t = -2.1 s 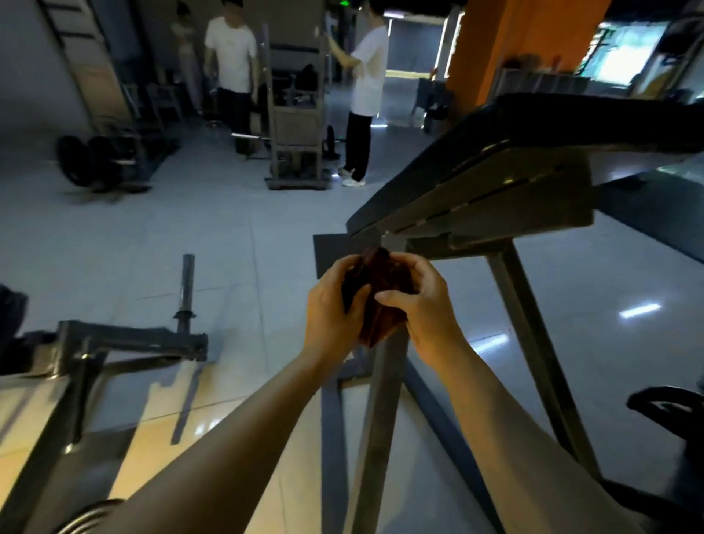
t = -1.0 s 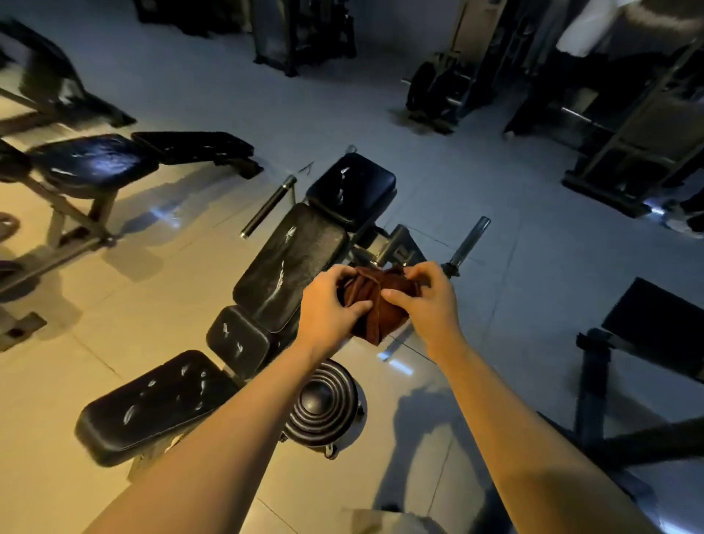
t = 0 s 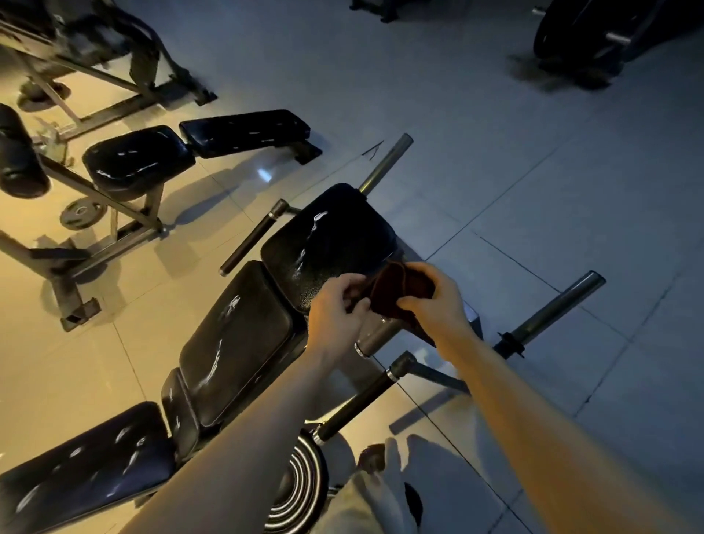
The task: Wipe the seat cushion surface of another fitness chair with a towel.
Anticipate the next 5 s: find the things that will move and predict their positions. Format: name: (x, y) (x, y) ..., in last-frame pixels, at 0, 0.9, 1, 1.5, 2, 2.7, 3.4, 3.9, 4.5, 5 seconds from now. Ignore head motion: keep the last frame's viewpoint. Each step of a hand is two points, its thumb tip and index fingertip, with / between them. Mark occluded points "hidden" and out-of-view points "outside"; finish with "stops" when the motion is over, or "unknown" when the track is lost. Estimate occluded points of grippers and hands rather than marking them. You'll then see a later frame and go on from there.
dark reddish-brown towel: (396, 290) (403, 209) (396, 206) (384, 205) (376, 199) (402, 219) (374, 192) (363, 189) (385, 199) (376, 199)
left hand: (367, 300)/(367, 277) (379, 236)/(363, 209) (380, 236)/(359, 207) (383, 241)/(359, 213) (383, 241)/(360, 211) (384, 240)/(359, 208) (383, 240)/(359, 205) (382, 242)/(359, 207) stops
right hand: (400, 299)/(402, 266) (395, 221)/(398, 199) (395, 219)/(396, 196) (386, 220)/(374, 195) (379, 211)/(365, 189) (405, 235)/(393, 214) (378, 207)/(362, 186) (370, 204)/(353, 183) (388, 212)/(373, 190) (378, 209)/(366, 189)

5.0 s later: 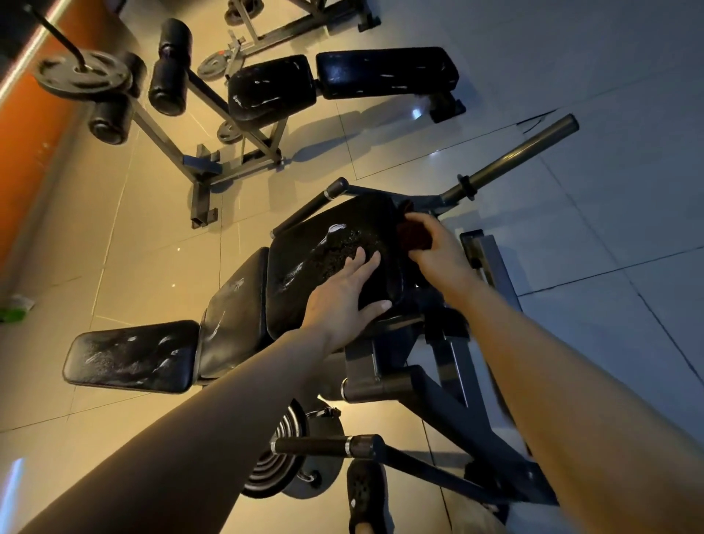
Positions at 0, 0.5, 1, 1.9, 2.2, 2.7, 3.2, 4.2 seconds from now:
dark reddish-brown towel: (411, 232) (412, 234) (402, 204) (435, 274) (400, 201) (406, 237) (405, 298) (395, 329)
left hand: (388, 300)/(378, 245) (392, 278)/(390, 226) (392, 279)/(390, 227) (391, 281)/(388, 228) (392, 279)/(388, 227) (391, 278)/(386, 234) (317, 331)/(326, 296) (303, 336)/(323, 306)
right hand: (408, 247)/(403, 213) (409, 250)/(407, 222) (401, 216)/(394, 188) (431, 285)/(431, 256) (398, 213)/(396, 184) (406, 258)/(398, 230) (393, 327)/(409, 281) (377, 336)/(404, 320)

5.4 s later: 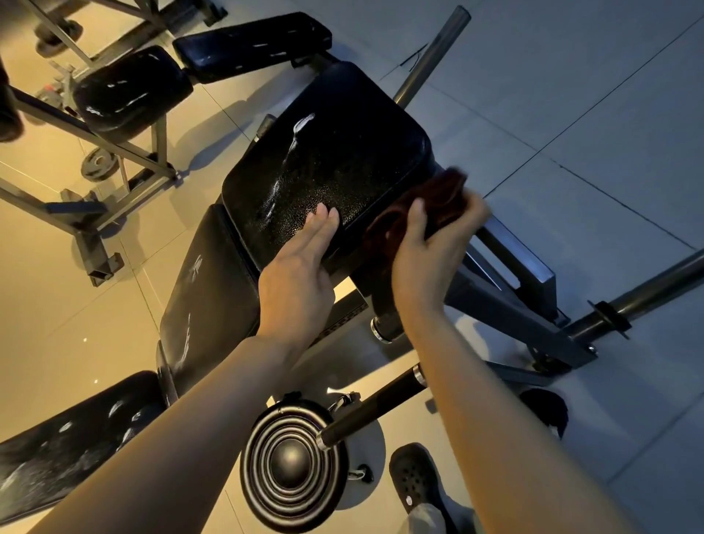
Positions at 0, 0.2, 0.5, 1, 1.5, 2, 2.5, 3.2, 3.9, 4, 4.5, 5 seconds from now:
dark reddish-brown towel: (418, 209) (398, 217) (408, 206) (357, 238) (320, 261) (320, 296) (336, 246) (364, 228) (388, 154) (380, 154) (369, 149) (351, 125)
left hand: (311, 264)/(329, 207) (314, 264)/(329, 209) (308, 278)/(313, 234) (260, 320)/(260, 266) (259, 330)/(261, 269) (244, 329)/(253, 275) (264, 319)/(271, 270) (304, 294)/(305, 248) (315, 253)/(308, 208) (317, 251)/(307, 206) (338, 230)/(321, 188) (331, 227)/(322, 190)
right hand: (419, 208)/(456, 188) (395, 205)/(418, 179) (402, 210)/(439, 186) (354, 246)/(377, 220) (316, 274)/(321, 249) (323, 312)/(319, 287) (343, 276)/(333, 249) (386, 255)/(365, 228) (396, 230)/(377, 222) (380, 210)/(361, 186) (371, 169)/(348, 140) (342, 153)/(327, 121)

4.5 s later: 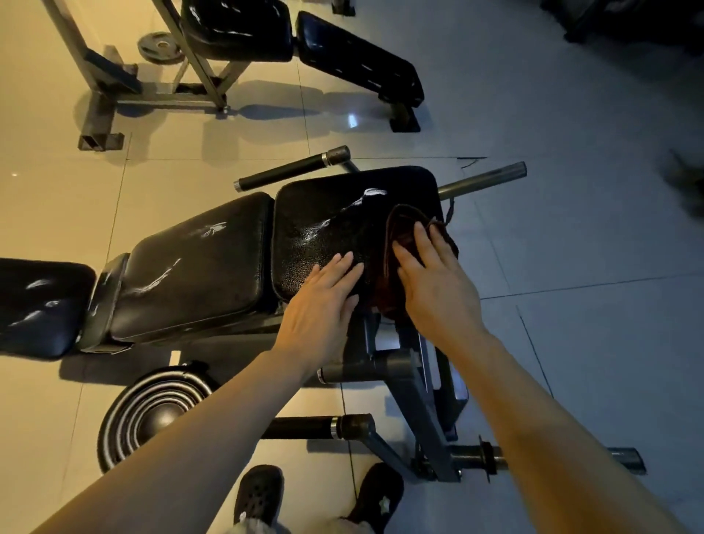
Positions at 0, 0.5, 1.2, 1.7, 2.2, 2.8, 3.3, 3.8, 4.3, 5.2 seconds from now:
dark reddish-brown towel: (410, 251) (409, 226) (381, 189) (386, 193) (385, 199) (350, 217) (333, 218) (311, 216) (301, 215) (290, 245)
left hand: (354, 293)/(361, 255) (350, 287)/(360, 256) (327, 268)/(302, 195) (328, 268)/(304, 196) (328, 268)/(302, 196) (327, 267)/(303, 197) (300, 294)/(269, 223) (298, 292)/(268, 223) (298, 292)/(264, 226) (298, 320)/(262, 266)
right hand: (403, 267)/(400, 234) (391, 241)/(394, 209) (349, 196)/(361, 169) (364, 194)/(372, 164) (366, 207)/(377, 163) (339, 237)/(336, 200) (324, 233)/(313, 195) (304, 233)/(292, 195) (290, 234)/(285, 199) (281, 274)/(271, 239)

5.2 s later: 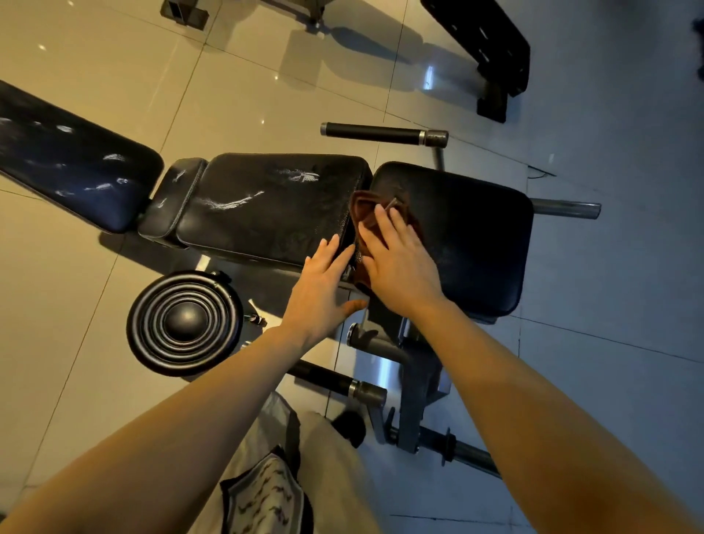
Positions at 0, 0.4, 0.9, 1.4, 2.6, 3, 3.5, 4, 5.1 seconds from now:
dark reddish-brown towel: (382, 229) (463, 257) (376, 253) (373, 246) (396, 202) (401, 215) (490, 221) (468, 243) (445, 206)
left hand: (365, 298)/(349, 238) (364, 309)/(355, 248) (337, 310)/(340, 251) (334, 307)/(347, 249) (362, 254)/(349, 213) (371, 281)/(356, 226) (404, 280)/(403, 231) (388, 282)/(385, 237) (360, 278)/(363, 220)
right hand: (365, 252)/(365, 216) (434, 278)/(448, 245) (364, 288)/(359, 242) (356, 275)/(354, 230) (376, 203)/(385, 168) (374, 227)/(386, 187) (472, 223)/(491, 192) (449, 254)/(462, 217) (432, 226)/(447, 194)

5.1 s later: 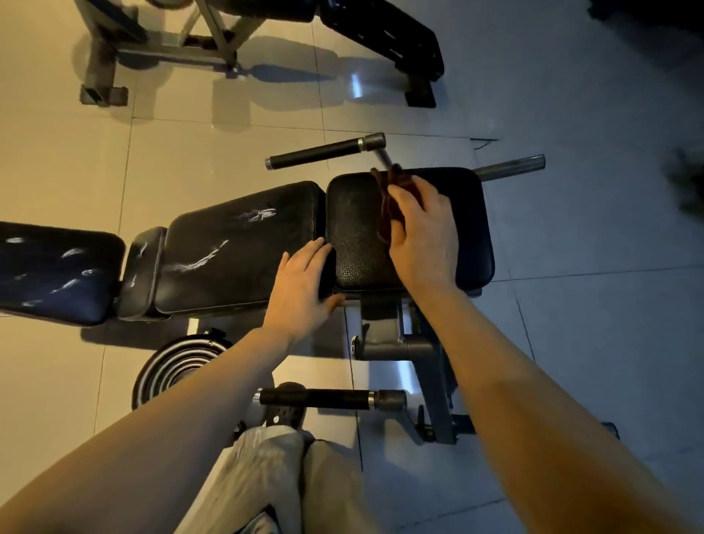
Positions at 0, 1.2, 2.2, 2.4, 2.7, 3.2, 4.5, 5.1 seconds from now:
dark reddish-brown towel: (396, 201) (353, 229) (440, 240) (458, 236) (452, 237) (445, 266) (438, 259) (432, 263)
left hand: (342, 293)/(327, 238) (312, 288)/(304, 248) (372, 279)/(384, 214) (369, 282)/(384, 221) (368, 284)/(384, 225) (387, 282)/(416, 232) (385, 281)/(413, 233) (381, 281)/(413, 234)
right hand: (391, 223)/(395, 190) (336, 257)/(337, 224) (420, 272)/(424, 243) (420, 256)/(434, 230) (429, 260)/(439, 232) (408, 290)/(423, 260) (407, 286)/(416, 259) (402, 292)/(410, 266)

